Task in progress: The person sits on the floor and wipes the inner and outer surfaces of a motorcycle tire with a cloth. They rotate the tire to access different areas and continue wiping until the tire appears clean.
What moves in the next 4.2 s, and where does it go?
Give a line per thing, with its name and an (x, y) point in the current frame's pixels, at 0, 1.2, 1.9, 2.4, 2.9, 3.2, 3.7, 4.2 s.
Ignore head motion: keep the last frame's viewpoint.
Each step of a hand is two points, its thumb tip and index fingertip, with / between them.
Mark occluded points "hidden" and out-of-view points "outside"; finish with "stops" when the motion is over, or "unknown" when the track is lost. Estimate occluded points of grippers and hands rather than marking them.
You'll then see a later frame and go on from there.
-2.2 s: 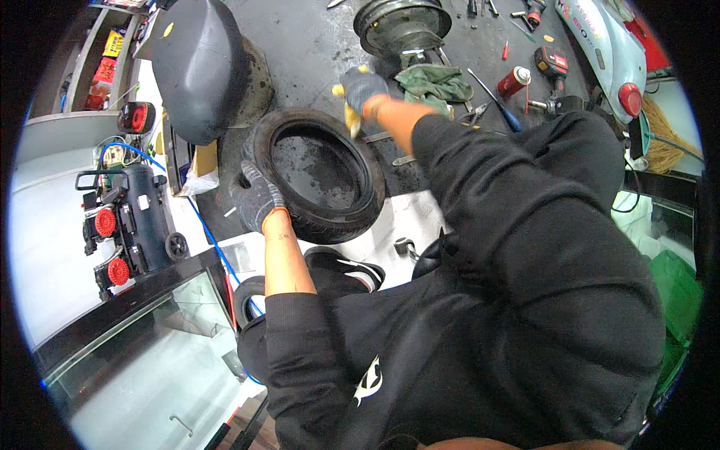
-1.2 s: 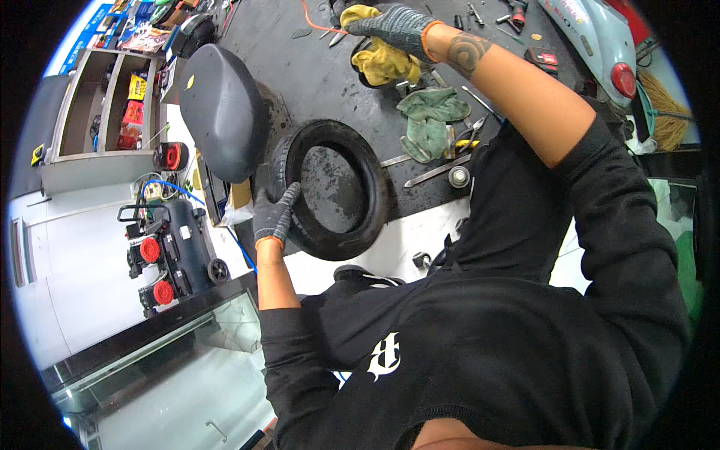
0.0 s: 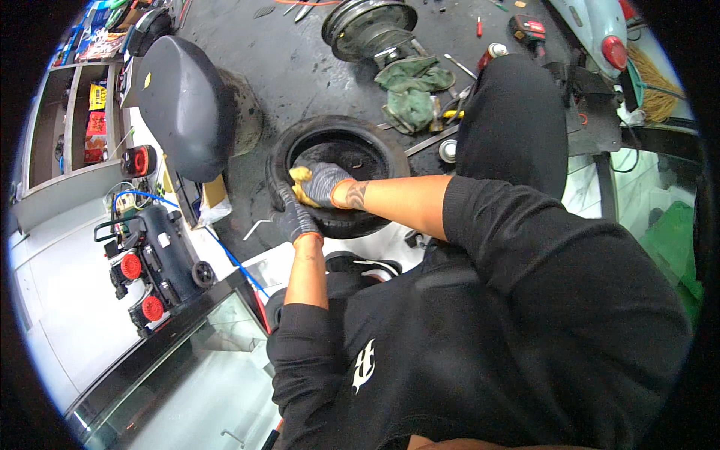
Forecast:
black motorcycle tire: (338, 174) (324, 213) (319, 205) (316, 196) (321, 193) (340, 195) (376, 201) (352, 184)
yellow cloth: (303, 186) (340, 169) (386, 69) outside (513, 16) stops
left hand: (283, 184)/(281, 192) (297, 199)/(259, 201) (276, 181)/(254, 190) (231, 184)/(238, 193) (288, 183)/(253, 192) (313, 185)/(269, 187) (359, 191)/(366, 164) (316, 224)/(284, 176)
right hand: (296, 186)/(299, 184) (340, 168)/(333, 155) (360, 92)/(371, 82) outside (369, 68)/(351, 51) (360, 77)/(346, 62) (354, 138)/(349, 125) (378, 178)/(363, 162)

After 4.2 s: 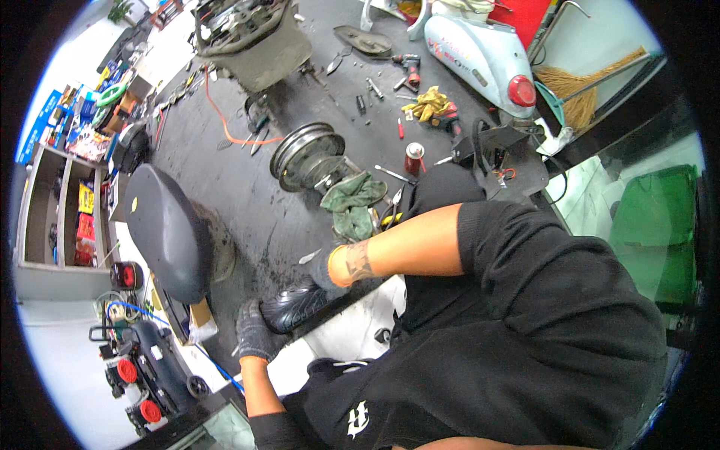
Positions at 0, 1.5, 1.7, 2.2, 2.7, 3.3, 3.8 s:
black motorcycle tire: (313, 299) (256, 286) (249, 285) (276, 265) (268, 271) (261, 258) (275, 277)
left hand: (289, 336)/(256, 299) (259, 294)/(216, 282) (247, 297)/(204, 277) (268, 271)/(226, 258) (272, 286)/(225, 263) (276, 262)/(225, 246) (248, 272)/(208, 254)
right hand: (331, 291)/(319, 280) (321, 290)/(319, 279) (312, 295)/(310, 287) (466, 98)/(454, 98) (295, 202)/(288, 200) (332, 260)/(333, 246) (300, 274)/(299, 268)

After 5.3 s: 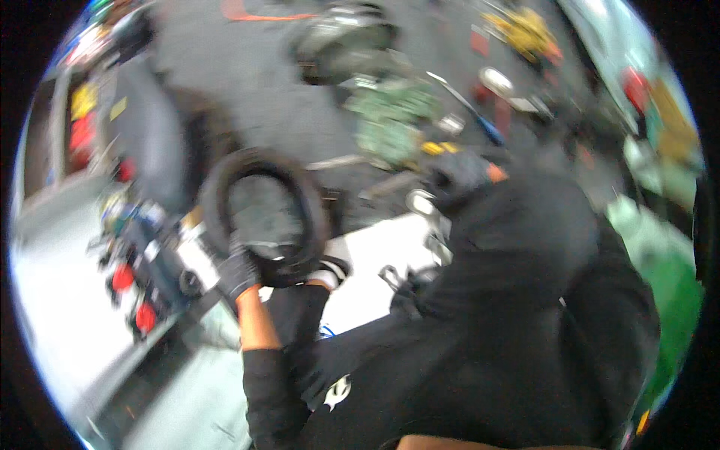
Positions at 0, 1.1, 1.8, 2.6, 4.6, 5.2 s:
black motorcycle tire: (266, 216) (267, 218) (266, 223) (267, 214) (300, 210) (302, 207)
black spray can: (422, 202) (349, 396) (339, 270) (288, 248) (283, 245) (282, 221)
left hand: (241, 232)/(207, 237) (250, 215)/(205, 217) (267, 218)/(215, 201) (284, 221)/(240, 192) (285, 210)/(255, 194) (280, 193)/(249, 185)
right hand: (448, 147)/(452, 141) (347, 82)/(340, 98) (325, 222)/(329, 163) (273, 207)/(294, 151) (296, 208)/(302, 139) (301, 206)/(314, 139)

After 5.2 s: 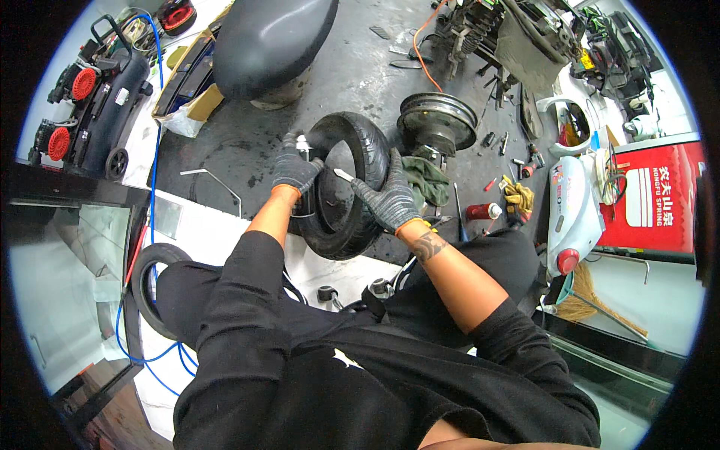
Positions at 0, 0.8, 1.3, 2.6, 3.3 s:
black motorcycle tire: (344, 186) (346, 185) (344, 185) (349, 185) (514, 177)
black spray can: (302, 182) (283, 258) (303, 261) (225, 168) (254, 178)
left hand: (318, 162)/(297, 133) (307, 245)/(293, 214) (333, 241)/(319, 201) (227, 170)/(213, 155) (300, 116)/(298, 90)
right hand: (354, 183)/(397, 153) (349, 180)/(396, 149) (355, 174)/(395, 150) (342, 187)/(384, 151) (522, 159)/(544, 124)

